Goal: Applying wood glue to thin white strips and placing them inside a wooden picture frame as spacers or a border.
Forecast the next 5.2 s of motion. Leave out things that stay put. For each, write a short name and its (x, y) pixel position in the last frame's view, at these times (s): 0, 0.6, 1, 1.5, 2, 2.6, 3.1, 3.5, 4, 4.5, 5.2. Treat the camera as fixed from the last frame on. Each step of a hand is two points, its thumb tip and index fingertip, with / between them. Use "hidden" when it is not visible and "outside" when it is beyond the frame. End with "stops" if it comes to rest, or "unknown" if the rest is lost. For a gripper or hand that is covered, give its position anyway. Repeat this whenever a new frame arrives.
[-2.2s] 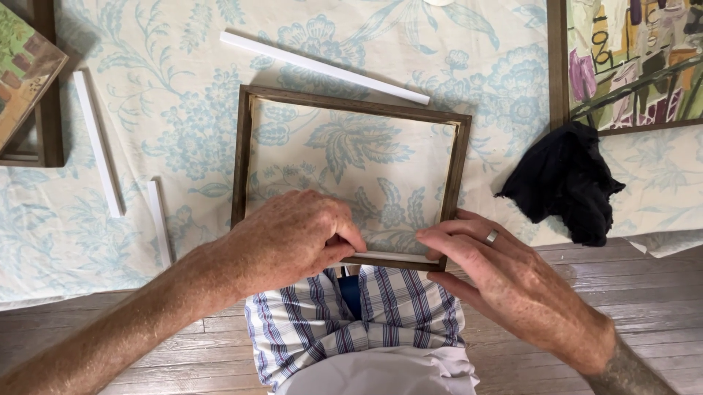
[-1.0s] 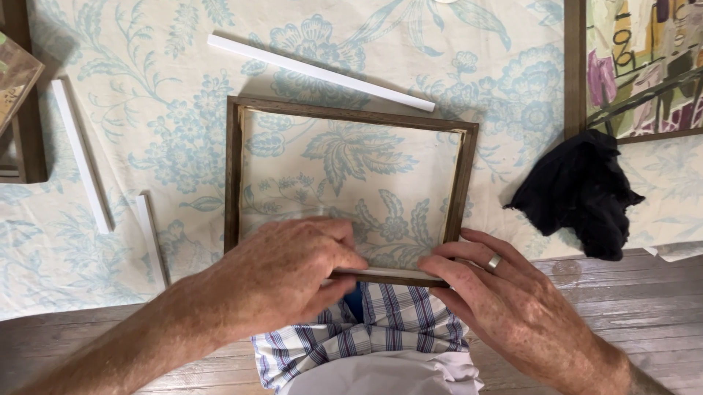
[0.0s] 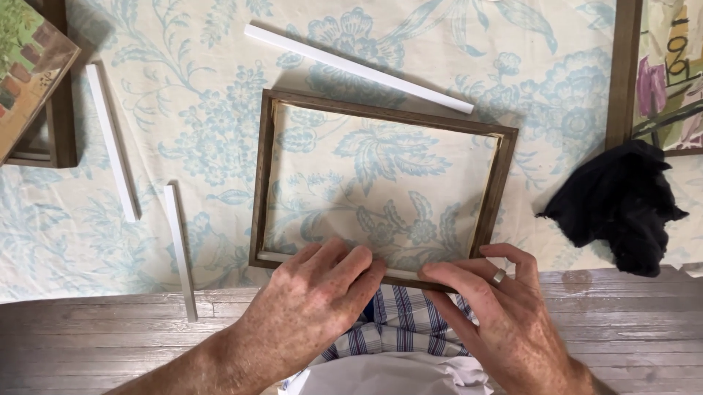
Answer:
long thin white strip: (388, 272) (389, 273) (381, 274) (361, 270) (348, 265) (327, 271) (321, 268) (411, 287) (333, 268) (363, 273) (364, 272)
left hand: (354, 272)/(371, 268) (349, 275)/(383, 255) (340, 280)/(377, 262) (319, 267)/(336, 260) (295, 268)/(321, 252) (275, 254)/(291, 228) (264, 250)/(278, 247) (290, 267)/(276, 230) (285, 266)/(280, 256) (267, 266)/(283, 261) (288, 282)/(301, 260)
right hand: (429, 294)/(432, 264) (421, 294)/(422, 264) (398, 287)/(399, 260) (385, 284)/(388, 267) (371, 290)/(371, 260) (345, 283)/(349, 265) (336, 285)/(334, 253) (288, 278)/(284, 256) (346, 287)/(348, 263) (430, 300)/(434, 278) (452, 301)/(456, 283)

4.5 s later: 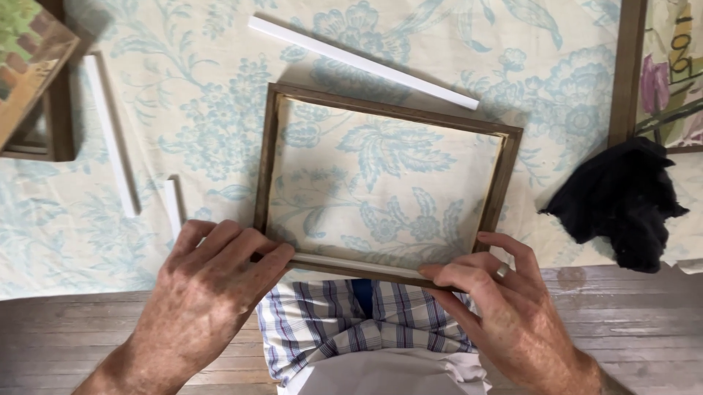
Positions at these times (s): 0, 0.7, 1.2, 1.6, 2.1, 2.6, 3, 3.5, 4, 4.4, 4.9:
small dark wooden picture frame: (384, 187) (383, 189) (378, 191) (380, 189) (378, 187) (373, 162) (371, 167) (368, 168) (364, 168) (363, 169) (358, 174)
long thin white strip: (366, 267) (369, 265) (397, 268) (397, 267) (397, 270) (396, 247) (398, 250) (392, 254) (351, 252) (319, 255) (343, 258)
left hand: (269, 260)/(285, 255) (289, 276)/(302, 254) (375, 275)/(387, 264) (372, 268)/(383, 264) (369, 266)/(383, 259) (379, 246)/(385, 236) (377, 252)/(385, 240) (382, 256)/(382, 240) (293, 245)/(290, 214) (295, 249)/(281, 213) (295, 245)/(276, 210)
right hand: (432, 294)/(437, 272) (454, 295)/(459, 277) (434, 290)/(440, 271) (427, 280)/(444, 277) (422, 281)/(438, 274) (421, 256)/(439, 245) (422, 260)/(440, 245) (406, 261)/(415, 237) (397, 259)/(412, 238) (310, 255)/(318, 228) (413, 260)/(429, 232)

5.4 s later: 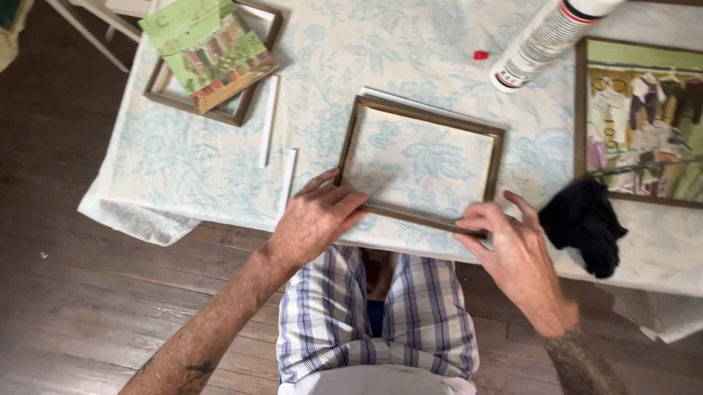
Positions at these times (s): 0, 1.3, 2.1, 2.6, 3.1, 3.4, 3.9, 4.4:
small dark wooden picture frame: (418, 166) (417, 180) (402, 195) (427, 177) (423, 183) stops
long thin white strip: (410, 213) (410, 226) (349, 196) (423, 124) (443, 133) (437, 135) stops
long thin white strip: (427, 108) (427, 108) (470, 103) (539, 159) (537, 200) (491, 190) (459, 240) (411, 263)
left hand: (365, 213)/(363, 201) (411, 268)/(387, 228) (349, 220)/(331, 173) (381, 139)/(415, 101) (429, 147)/(450, 108) (482, 208)/(485, 181) (476, 267)/(469, 244) (426, 291)/(423, 269)
right hand: (457, 239)/(470, 214) (435, 146)/(449, 106) (498, 144)/(502, 115) (561, 232)/(592, 198) (561, 249)/(573, 223) (532, 251)/(553, 221) (493, 300)/(509, 261) (460, 324)/(476, 287)

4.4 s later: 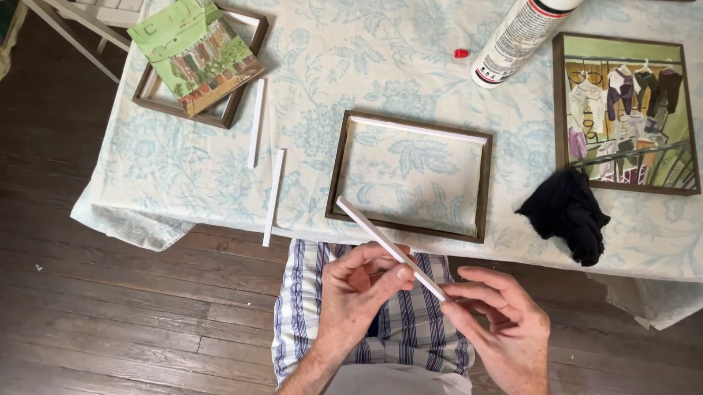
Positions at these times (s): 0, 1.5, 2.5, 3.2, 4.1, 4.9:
long thin white strip: (394, 251) (394, 258) (398, 267) (403, 269) (405, 270) (409, 273)
left hand: (407, 276)/(404, 255) (381, 254)/(384, 240) (375, 263)/(383, 249) (385, 265)/(397, 259) (398, 275)/(412, 252) (400, 276)/(420, 260)
right hand: (444, 309)/(459, 272) (456, 316)/(503, 290) (468, 322)/(524, 295) (475, 307)/(536, 284) (477, 336)/(510, 327) (475, 322)/(532, 296)

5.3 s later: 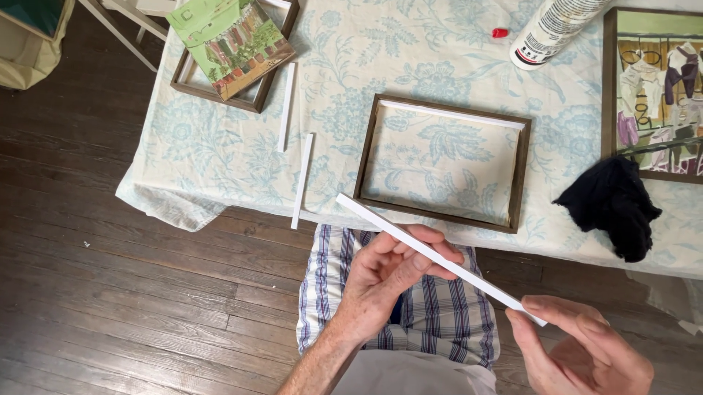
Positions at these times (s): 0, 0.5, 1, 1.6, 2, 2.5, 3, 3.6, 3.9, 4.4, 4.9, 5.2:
long thin white strip: (440, 260) (433, 258) (430, 252) (426, 246) (426, 246) (424, 246) (430, 246) (402, 228) (375, 234) (379, 240) (396, 241) (392, 238)
white glue bottle with red nozzle: (560, 18) (560, 18) (560, 18) (560, 18) (560, 18) (560, 18) (560, 18) (560, 18) (560, 18) (695, 24) (627, 217) (602, 287)
left hand: (427, 258)/(443, 238) (419, 254)/(431, 233) (407, 245)/(418, 222) (404, 240)/(410, 223) (409, 243)/(415, 224) (419, 251)/(421, 232) (423, 248)/(428, 231) (397, 234)/(404, 213) (367, 237)/(370, 215) (371, 239)/(377, 224) (388, 240)/(393, 219) (386, 238)/(392, 215)
right hand: (509, 318)/(574, 296) (496, 320)/(555, 307) (483, 319)/(577, 313) (485, 311)/(575, 301) (489, 302)/(571, 292) (491, 293)/(551, 274) (489, 303)/(553, 283) (581, 251)/(509, 205) (593, 62)/(506, 1) outside unknown

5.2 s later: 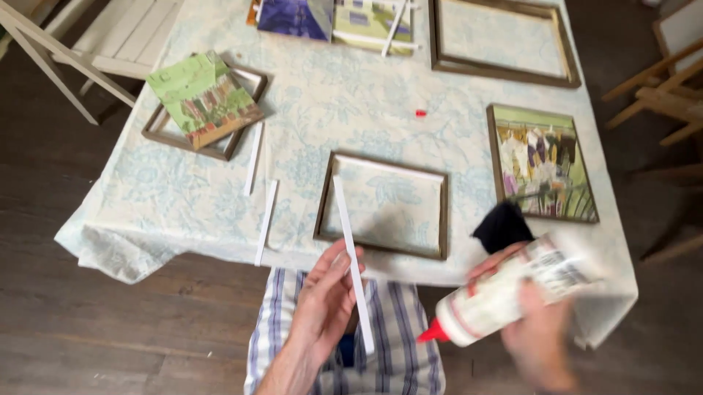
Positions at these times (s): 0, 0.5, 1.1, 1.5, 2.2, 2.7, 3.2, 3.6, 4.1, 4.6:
long thin white strip: (354, 263) (387, 267) (385, 259) (385, 256) (385, 256) (386, 256) (391, 262) (397, 269) (406, 278) (412, 285)
white glue bottle with red nozzle: (511, 291) (553, 260) (516, 241) (513, 242) (512, 244) (510, 242) (512, 235) (515, 226) (525, 215) (531, 203)
left hand: (349, 263)/(353, 245) (380, 263)/(385, 244) (378, 256)/(384, 238) (378, 253)/(382, 235) (377, 253)/(380, 234) (378, 254)/(382, 235) (383, 260)/(387, 239) (388, 268)/(394, 246) (397, 277)/(402, 254) (403, 285)/(407, 260)
right hand: (617, 280)/(571, 261) (646, 275)/(559, 216) (557, 238)/(531, 191) (566, 239)/(524, 203) (567, 241)/(526, 205) (568, 241)/(522, 209) (569, 237)/(520, 201) (573, 224)/(538, 181) (589, 202)/(554, 173) (592, 206)/(559, 158)

